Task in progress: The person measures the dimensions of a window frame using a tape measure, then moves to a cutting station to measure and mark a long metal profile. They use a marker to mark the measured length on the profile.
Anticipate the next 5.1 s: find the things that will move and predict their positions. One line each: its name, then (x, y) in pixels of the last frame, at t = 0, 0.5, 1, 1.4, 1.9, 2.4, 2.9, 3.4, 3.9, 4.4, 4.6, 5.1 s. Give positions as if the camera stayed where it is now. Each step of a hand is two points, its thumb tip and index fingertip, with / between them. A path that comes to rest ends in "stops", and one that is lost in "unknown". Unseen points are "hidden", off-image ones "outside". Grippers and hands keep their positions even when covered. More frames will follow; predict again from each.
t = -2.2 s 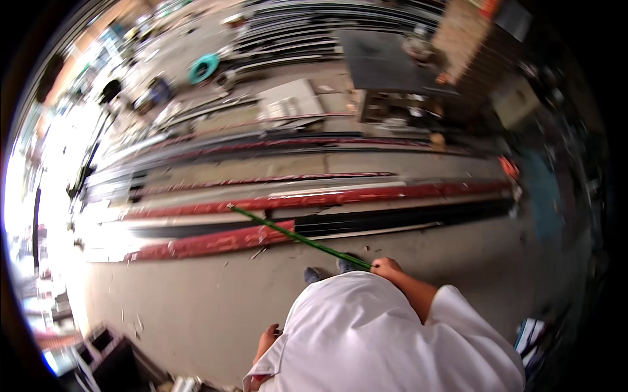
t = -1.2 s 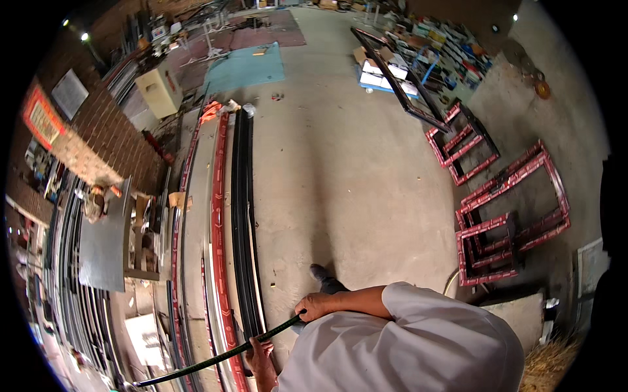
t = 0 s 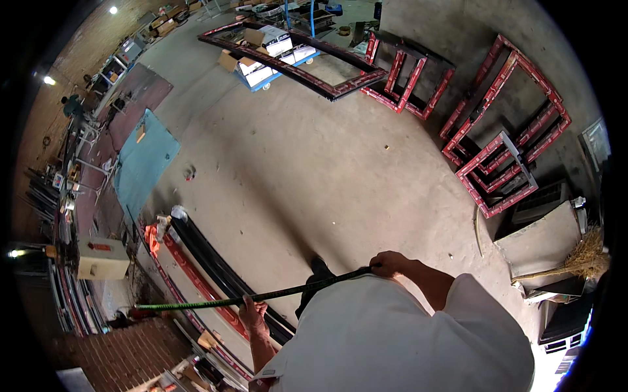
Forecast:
tape measure with green blade and black case: (260, 297) (238, 172) (236, 89) (257, 82) (259, 67) (266, 63) (252, 80) (253, 72) (252, 72) (256, 72) (259, 70) (254, 71)
left hand: (245, 297)/(254, 300) (252, 213)/(259, 220) (231, 165)/(236, 175) (227, 132)/(228, 133) outside unknown
right hand: (373, 271)/(372, 269) (337, 202)/(339, 203) (310, 110)/(312, 114) (307, 105)/(309, 109) (303, 86)/(305, 90) (316, 76)/(320, 81) (312, 93)/(315, 97) (308, 88)/(309, 90) stops

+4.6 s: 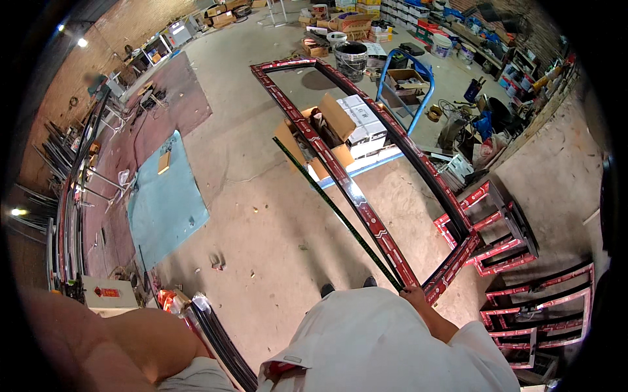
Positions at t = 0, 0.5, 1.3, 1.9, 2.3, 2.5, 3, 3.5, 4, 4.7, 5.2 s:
tape measure with green blade and black case: (341, 216) (333, 215) (302, 184) (327, 213) (337, 215) (326, 217) (279, 240) (268, 245) (244, 223) (203, 168) (182, 124)
right hand: (402, 293)/(401, 293) (402, 290)/(401, 291) (398, 284)/(399, 284) (398, 287)/(400, 287) (400, 290)/(400, 291) (395, 288)/(395, 289) (364, 283)/(363, 282) (350, 285)/(350, 283) (336, 266)/(336, 264) (286, 185)/(286, 189) (238, 150)/(241, 154)

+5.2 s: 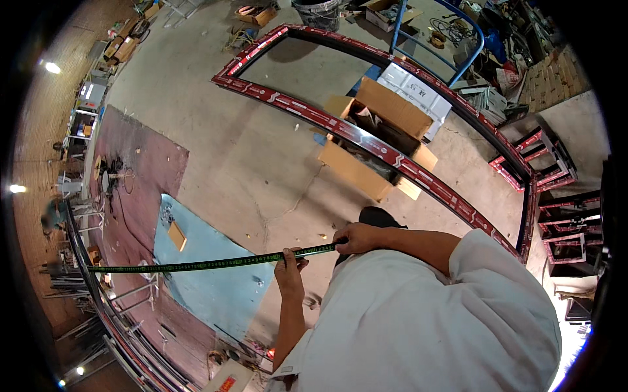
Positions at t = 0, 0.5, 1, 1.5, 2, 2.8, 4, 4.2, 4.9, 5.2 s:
tape measure with green blade and black case: (221, 264) (178, 202) (153, 124) (164, 75) (173, 67) (233, 48) (233, 45) (232, 45) (228, 34) (237, 15)
left hand: (287, 249)/(300, 252) (226, 188)/(241, 196) (197, 119)/(210, 127) (169, 94)/(173, 101) (177, 88)/(179, 96) (224, 66)/(226, 75) (224, 65)/(224, 76) (224, 65)/(226, 75) (217, 54)/(219, 67) (216, 48)/(212, 62)
right hand: (340, 250)/(339, 247) (268, 194)/(271, 194) (206, 127)/(214, 123) (210, 85)/(216, 90) (246, 67)/(249, 76) (260, 78)/(250, 88) (248, 70)/(251, 75) (249, 73)/(253, 77) (234, 64)/(236, 67) (210, 61)/(212, 66)

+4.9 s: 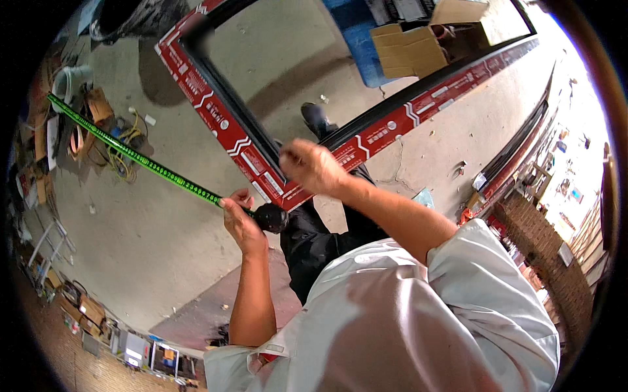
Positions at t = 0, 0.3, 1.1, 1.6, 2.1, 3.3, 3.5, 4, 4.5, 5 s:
tape measure with green blade and black case: (159, 170) (137, 126) (546, 41) (545, 51) (549, 74) (525, 40) (523, 38) (531, 40) (539, 30) (535, 27)
left hand: (222, 201)/(245, 196) (261, 206)/(283, 217) (543, 138)/(531, 146) (551, 105)/(545, 114) (545, 60)/(540, 65) (503, 4)/(500, 6) (504, 4)/(501, 6) (505, 3)/(503, 6) (508, 3)/(505, 5) (511, 6)/(507, 9)
right hand: (285, 162)/(287, 159) (300, 225)/(290, 217) (515, 162)/(508, 158) (537, 139)/(531, 138) (544, 128)/(542, 127) (552, 86)/(551, 87) (552, 85)/(551, 85) (550, 74)/(549, 75) (544, 45)/(542, 45) (545, 51)/(542, 50)

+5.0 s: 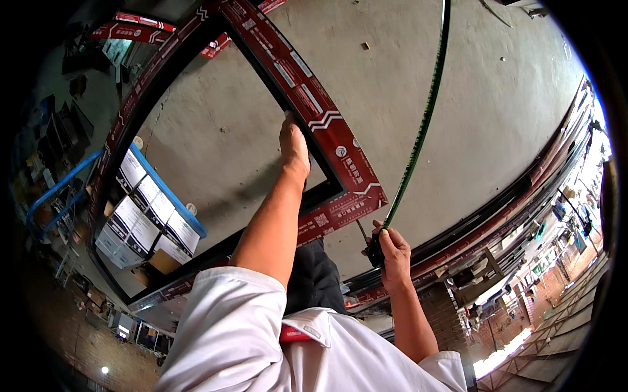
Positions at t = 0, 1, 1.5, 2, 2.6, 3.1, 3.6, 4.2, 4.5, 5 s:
tape measure with green blade and black case: (426, 122) (226, 237) (192, 299) (178, 306) (181, 300) (213, 293) (234, 273) (235, 270) (234, 270) (219, 279)
left hand: (287, 112)/(303, 109) (294, 283)/(302, 280) (230, 309)/(246, 306) (187, 303)/(196, 298) (200, 298)/(207, 292) (259, 281)/(268, 272) (287, 259)/(295, 253) (283, 257)/(292, 251) (280, 258)/(292, 252) (258, 270)/(270, 261)
right hand: (383, 231)/(376, 226) (392, 277)/(393, 272) (326, 300)/(329, 292) (250, 301)/(254, 293) (266, 293)/(267, 287) (313, 271)/(315, 269) (343, 252)/(344, 250) (340, 249)/(340, 244) (339, 248)/(338, 243) (314, 256)/(314, 250)

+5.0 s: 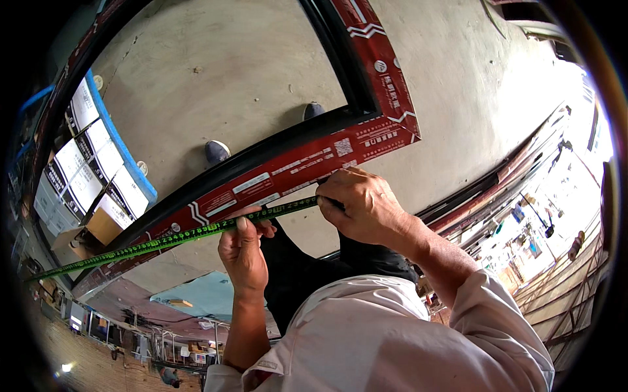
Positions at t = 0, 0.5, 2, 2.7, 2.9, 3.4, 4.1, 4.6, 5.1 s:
tape measure with green blade and black case: (177, 239) (161, 262) (109, 268) (108, 266) (107, 266) (106, 266) (107, 263) (108, 264) (115, 256)
left hand: (242, 223)/(258, 211) (203, 244)/(224, 247) (103, 265)/(106, 264) (103, 263)/(108, 259) (104, 263)/(107, 265) (103, 264)/(108, 263) (105, 263)/(111, 258) (106, 262)/(109, 264) (113, 254)/(117, 261)
right hand: (328, 201)/(326, 194) (286, 213)/(288, 207) (215, 202)/(219, 195) (190, 213)/(193, 204) (186, 218)/(191, 210) (183, 218)/(191, 210) (183, 219)/(191, 211) (182, 218)/(190, 209) (178, 218)/(189, 208)

